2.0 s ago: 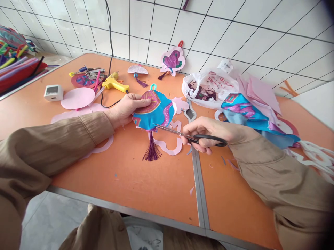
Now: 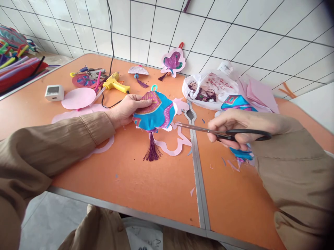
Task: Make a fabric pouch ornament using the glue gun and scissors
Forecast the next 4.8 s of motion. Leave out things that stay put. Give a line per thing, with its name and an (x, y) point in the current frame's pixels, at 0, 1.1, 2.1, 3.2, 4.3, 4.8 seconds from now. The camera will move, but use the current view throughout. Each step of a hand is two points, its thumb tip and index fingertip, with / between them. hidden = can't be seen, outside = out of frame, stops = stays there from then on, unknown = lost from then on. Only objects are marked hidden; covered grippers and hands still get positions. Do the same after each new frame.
black-handled scissors: (223, 134) (212, 138) (194, 138) (192, 139) stops
right hand: (229, 146)/(212, 143) (215, 152)/(202, 147) (196, 148)/(187, 145) (189, 149)/(183, 146) (190, 149)/(184, 147) (192, 152)/(187, 147)

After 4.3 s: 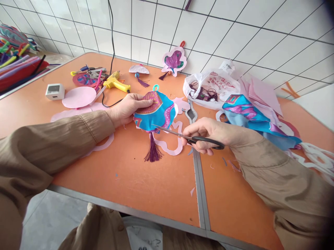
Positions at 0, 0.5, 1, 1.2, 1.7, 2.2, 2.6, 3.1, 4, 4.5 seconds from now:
blue patterned fabric pouch ornament with pink backing and tassel: (155, 112) (155, 113) (155, 113) (155, 112) (155, 112) (155, 111) (155, 111) (155, 112) (155, 111) (148, 93)
black-handled scissors: (192, 139) (191, 140) (191, 143) (190, 145) (201, 148) (217, 138) (204, 139) (195, 139) (203, 142) (182, 141)
left hand: (158, 99)/(152, 107) (158, 100)/(153, 106) (158, 100)/(154, 106) (156, 101)/(153, 107) (158, 100)/(153, 106) (155, 99)/(153, 104) (156, 99)/(153, 105) (156, 100)/(152, 105) (156, 99)/(153, 104) (144, 85)/(141, 89)
right hand: (190, 149)/(183, 147) (191, 152)/(186, 147) (195, 156)/(188, 148) (193, 157)/(186, 151) (209, 158)/(204, 154) (232, 146)/(209, 146) (206, 150)/(199, 147) (193, 152)/(190, 146) (208, 158)/(194, 151) (180, 155)/(175, 148)

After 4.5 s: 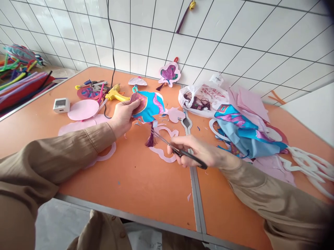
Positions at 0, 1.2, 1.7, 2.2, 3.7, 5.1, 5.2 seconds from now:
blue patterned fabric pouch ornament with pink backing and tassel: (148, 106) (143, 97) (143, 99) (143, 100) stops
black-handled scissors: (178, 151) (170, 141) (162, 135) (162, 138) (164, 135) stops
left hand: (144, 99)/(141, 103) (132, 91)/(135, 95) (134, 94)/(135, 101) (136, 94)/(138, 99) (138, 95)/(140, 102) stops
right hand: (177, 164)/(172, 156) (160, 148)/(173, 148) (153, 139)/(159, 140) (152, 139)/(156, 138) (152, 136)/(156, 139) (153, 140)/(156, 141) (153, 141)/(156, 140)

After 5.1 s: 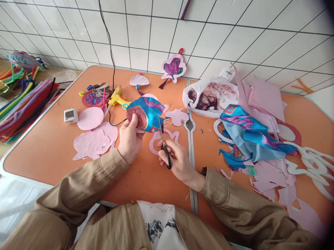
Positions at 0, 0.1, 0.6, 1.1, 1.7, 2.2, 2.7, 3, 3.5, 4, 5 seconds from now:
blue patterned fabric pouch ornament with pink backing and tassel: (145, 114) (145, 114) (145, 114) (145, 114) (140, 112) (155, 130) (162, 141) (164, 142) (165, 149) (166, 153) (168, 155)
black-handled scissors: (164, 145) (164, 145) (163, 146) (163, 148) (183, 155) (209, 162) (209, 172) (204, 171) (198, 172) (194, 172) (195, 175)
left hand: (138, 110)/(140, 115) (138, 110)/(140, 115) (137, 110)/(140, 115) (137, 109)/(140, 115) (132, 105)/(134, 110) (152, 118)/(150, 121) (161, 127)/(158, 134) (163, 128)/(158, 137) (168, 137)/(160, 146) (173, 143)/(160, 148) (173, 145)/(161, 153)
right hand: (155, 152)/(158, 150) (155, 153)/(158, 150) (155, 152)/(158, 151) (154, 154)/(158, 151) (174, 163)/(177, 160) (201, 168)/(200, 171) (204, 189)/(197, 180) (204, 187)/(194, 181) (195, 187)/(190, 177) (192, 190)/(184, 177) (193, 189)/(189, 181)

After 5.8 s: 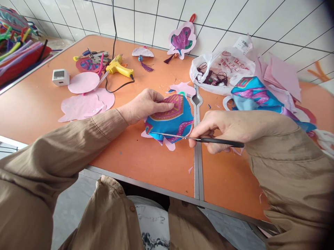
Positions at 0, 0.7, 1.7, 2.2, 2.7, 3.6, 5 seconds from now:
blue patterned fabric pouch ornament with pink backing and tassel: (170, 119) (170, 119) (168, 112) (158, 79) (169, 93) (178, 119) (176, 120)
black-handled scissors: (203, 140) (203, 140) (212, 147) (258, 96) (240, 102) (216, 109) hidden
small triangular blue fabric scrap: hidden hidden (161, 149) (209, 87) hidden hidden hidden
left hand: (182, 106)/(162, 114) (182, 107)/(161, 114) (172, 96)/(159, 107) (149, 65)/(146, 77) (170, 73)/(156, 91) (191, 105)/(160, 113) (189, 95)/(163, 111)
right hand: (201, 155)/(193, 152) (206, 154)/(200, 151) (214, 160)/(206, 158) (235, 100)/(241, 115) unknown

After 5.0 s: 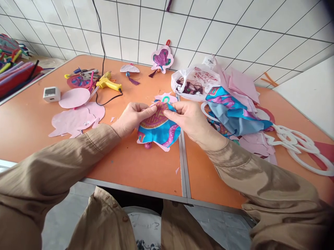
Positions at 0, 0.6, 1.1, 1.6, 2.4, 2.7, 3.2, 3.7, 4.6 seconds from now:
blue patterned fabric pouch ornament with pink backing and tassel: (159, 127) (158, 123) (159, 122) (158, 125) (158, 124) (156, 126) (155, 122) stops
left hand: (165, 106)/(148, 120) (137, 82)/(147, 115) (158, 97)/(145, 119) (164, 108)/(146, 119) (165, 105)/(154, 117) (166, 108)/(156, 114) (161, 103)/(148, 114) (162, 108)/(156, 114) (161, 110)/(155, 117)
right hand: (160, 112)/(171, 118) (161, 111)/(170, 118) (161, 109)/(170, 116) (159, 110)/(168, 118) (163, 112)/(176, 120) (162, 113)/(174, 122) (161, 115)/(176, 121) (161, 115)/(176, 121) (156, 119)/(171, 122)

